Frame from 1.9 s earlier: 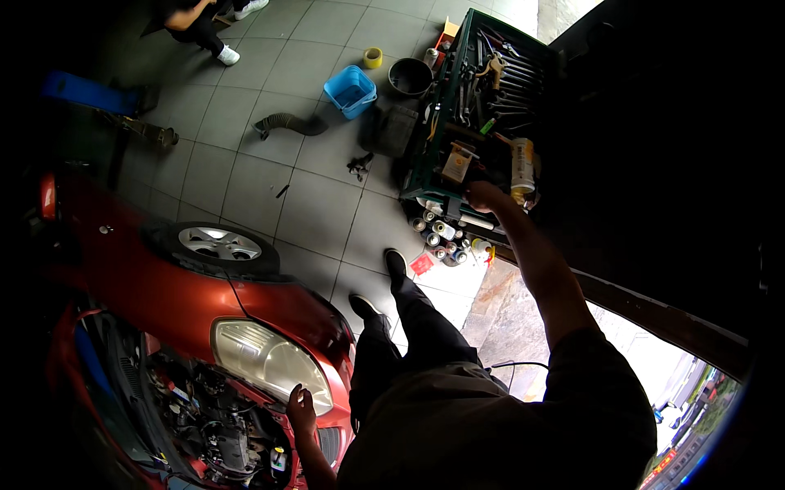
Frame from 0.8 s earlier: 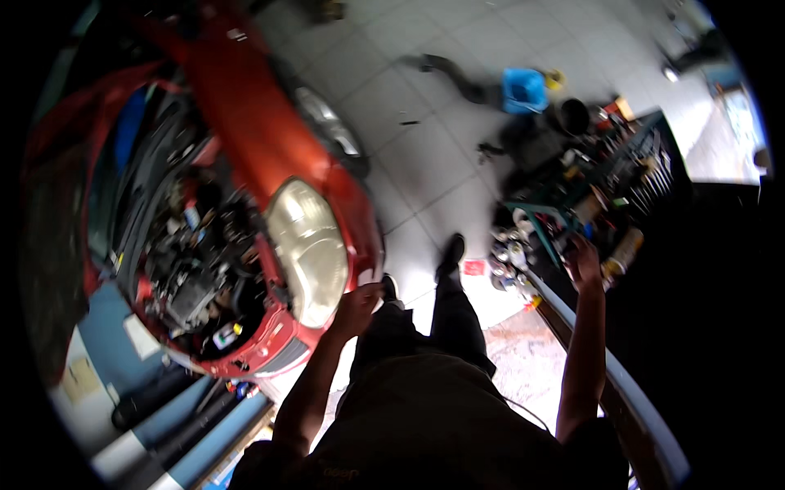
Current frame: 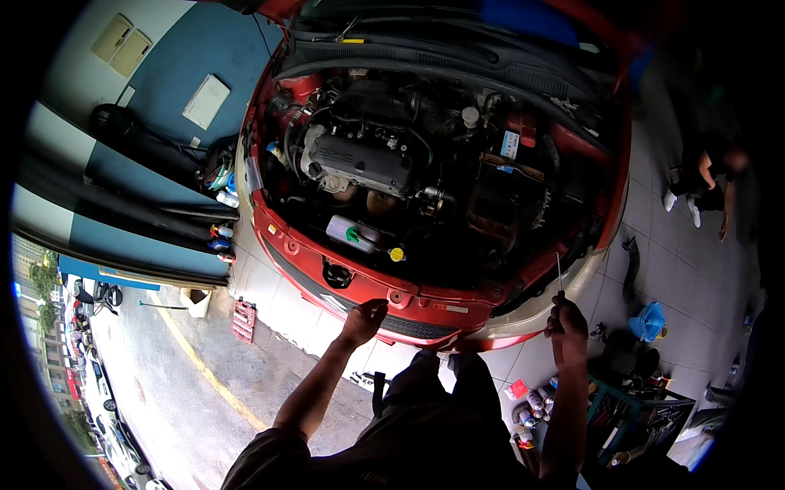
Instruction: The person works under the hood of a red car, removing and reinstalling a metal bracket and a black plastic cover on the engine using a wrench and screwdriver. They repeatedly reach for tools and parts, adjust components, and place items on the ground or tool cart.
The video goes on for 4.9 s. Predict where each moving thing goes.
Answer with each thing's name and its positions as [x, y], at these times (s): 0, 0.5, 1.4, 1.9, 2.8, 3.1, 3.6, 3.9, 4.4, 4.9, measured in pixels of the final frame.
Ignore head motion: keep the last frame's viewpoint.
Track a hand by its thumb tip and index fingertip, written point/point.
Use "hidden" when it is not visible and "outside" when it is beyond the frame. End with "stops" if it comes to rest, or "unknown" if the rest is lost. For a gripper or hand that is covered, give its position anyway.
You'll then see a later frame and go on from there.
metal hook pick with black handle: [561, 289] [448, 194] [380, 122] [386, 134] stops
left hand: [386, 308]/[386, 301] [287, 228]/[283, 222] [302, 223]/[301, 218] [300, 228]/[301, 223] stops
right hand: [565, 307]/[557, 297] [462, 206]/[456, 208] [388, 123]/[391, 120] [386, 131]/[390, 133] [394, 140]/[394, 141] [397, 143]/[396, 142] [395, 140]/[395, 141] [390, 136]/[391, 139] [388, 133]/[389, 136] [394, 140]/[395, 141]

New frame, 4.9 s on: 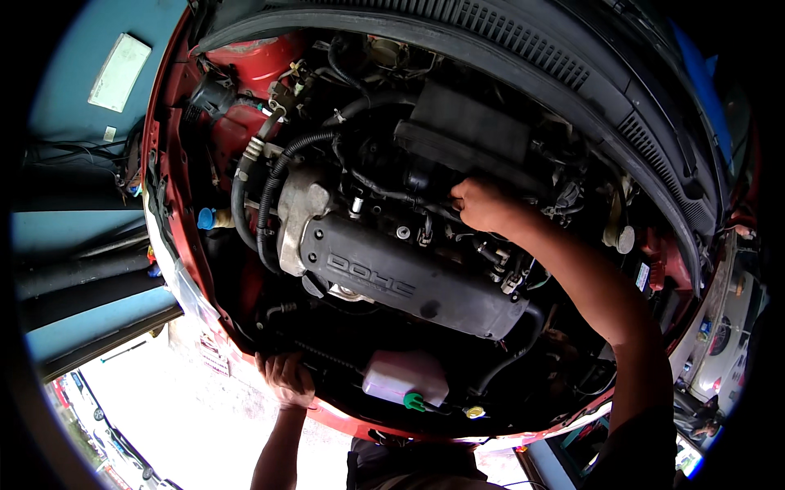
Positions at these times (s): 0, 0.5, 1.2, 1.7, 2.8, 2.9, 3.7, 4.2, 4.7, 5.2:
metal hook pick with black handle: [451, 200] [437, 189] [439, 207] [461, 202] [520, 267] [521, 283] [469, 340] [469, 342] [464, 341] [462, 335]
left hand: [301, 367]/[300, 357] [301, 368]/[301, 356] [302, 368]/[302, 357] [299, 366]/[300, 355] [292, 353]/[288, 339] [291, 345]/[289, 331] [399, 196]/[411, 190] [390, 188]/[399, 188] [376, 191]/[379, 190] [404, 194]/[402, 182]
right hand: [460, 207]/[459, 206] [446, 195]/[448, 196] [446, 204]/[458, 211] [463, 201]/[472, 211] [518, 289]/[520, 281] [517, 298]/[519, 294] [472, 298]/[486, 299] [473, 300]/[486, 305] [465, 301]/[482, 304] [466, 299]/[481, 298]

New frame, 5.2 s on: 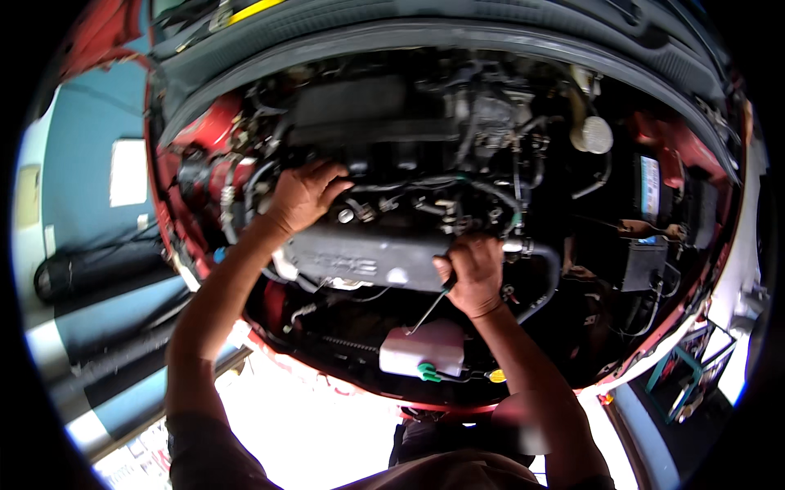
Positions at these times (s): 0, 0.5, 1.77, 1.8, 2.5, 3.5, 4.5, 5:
metal hook pick with black handle: [440, 296] [465, 266] [456, 270] [457, 271] [401, 156] [392, 165] [398, 173] [403, 170]
left hand: [346, 183]/[340, 174] [265, 371]/[274, 361] [321, 332]/[319, 325] [327, 332]/[325, 326] [331, 339]/[328, 338] [324, 344]/[323, 341] stops
right hand: [436, 260]/[451, 254] [453, 236]/[464, 229] [452, 237]/[465, 233] [452, 238]/[465, 234] [413, 160]/[427, 150] [397, 160]/[397, 157] [400, 173]/[407, 170] [403, 177]/[405, 172]

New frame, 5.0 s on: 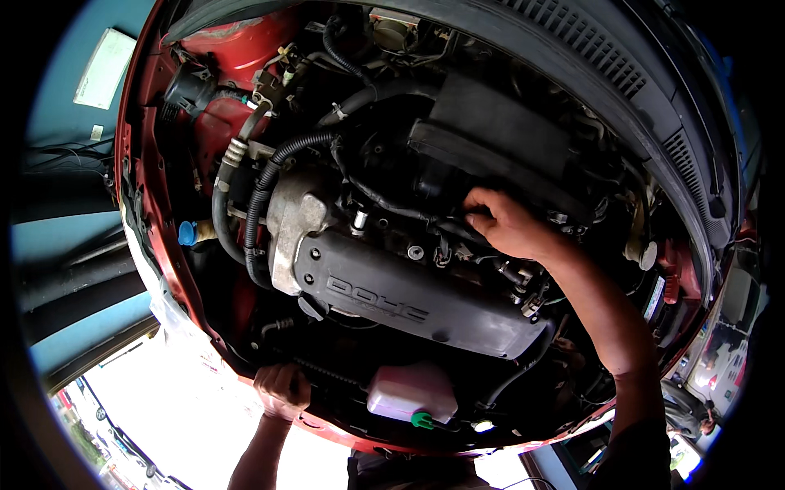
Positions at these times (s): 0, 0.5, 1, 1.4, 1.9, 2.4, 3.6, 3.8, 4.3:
metal hook pick with black handle: [469, 209] [465, 209] [505, 217] [518, 231] [553, 407] [545, 271] [569, 239] [569, 335] [564, 273]
left hand: [296, 374]/[296, 371] [296, 374]/[296, 371] [294, 373]/[294, 369] [286, 372]/[287, 366] [289, 362]/[285, 352] [298, 357]/[295, 354] [443, 209]/[478, 187] [491, 184]/[481, 179] [471, 264]/[467, 222]
right hand: [468, 218]/[466, 211] [474, 213]/[472, 203] [517, 226]/[521, 215] [526, 256]/[535, 246] [545, 406]/[538, 410] [555, 289]/[563, 277] [575, 264]/[575, 248] [581, 344]/[580, 330] [586, 301]/[584, 285]

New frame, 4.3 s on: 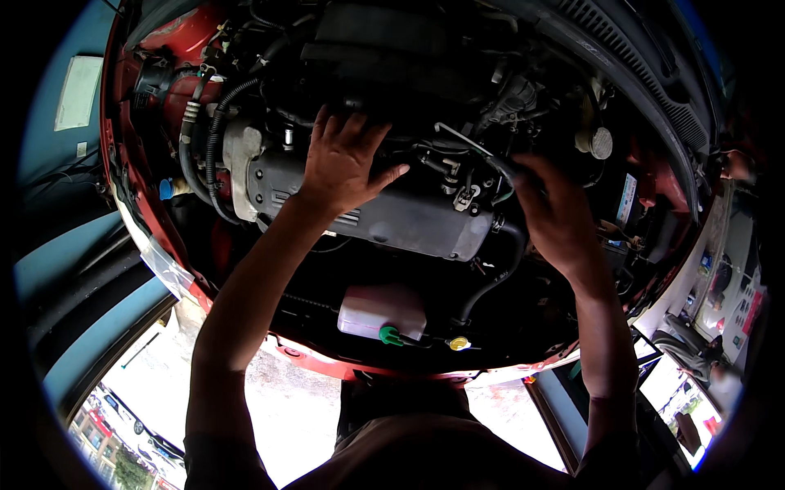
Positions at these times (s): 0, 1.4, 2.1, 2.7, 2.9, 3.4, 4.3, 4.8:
metal hook pick with black handle: [487, 156] [431, 138] [423, 135] [422, 129] [421, 127] [418, 122] [421, 132] [419, 131]
left hand: [399, 164]/[385, 125] [399, 185]/[378, 160] [400, 184]/[379, 160] [398, 185]/[378, 159] [398, 189]/[377, 162] [398, 202]/[375, 176] stops
right hand: [518, 182]/[515, 167] [450, 133]/[447, 133] [443, 130]/[440, 126] [441, 139]/[429, 121] [448, 141]/[430, 117] [462, 150]/[431, 116] [465, 151]/[441, 123] [462, 150]/[438, 126]

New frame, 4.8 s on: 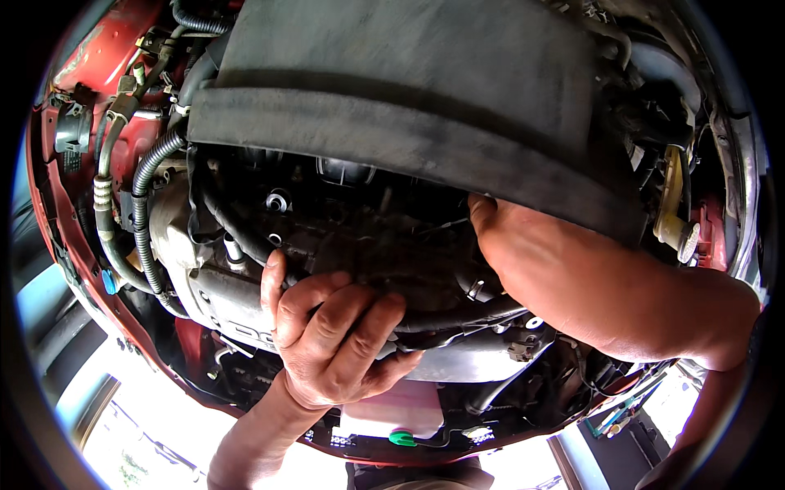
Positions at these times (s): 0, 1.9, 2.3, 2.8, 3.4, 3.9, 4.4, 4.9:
metal hook pick with black handle: [464, 220] [481, 218] [475, 214] [476, 216] [481, 221] [467, 216] [472, 257] [602, 413]
small black rubber seal: hidden hidden hidden hidden hidden hidden [365, 244] [551, 408]
left hand: [426, 346]/[387, 302] [428, 357]/[398, 315] [427, 347]/[400, 307] [429, 351]/[401, 309] [427, 345]/[399, 305] [426, 346]/[395, 305] [423, 322]/[391, 284] [395, 278]/[368, 238]
right hand: [532, 262]/[497, 217] [540, 234]/[517, 203] [553, 229]/[556, 211] [557, 241]/[559, 217] [555, 239]/[554, 213] [522, 220]/[529, 205] [514, 254]/[533, 276] [629, 409]/[624, 418]

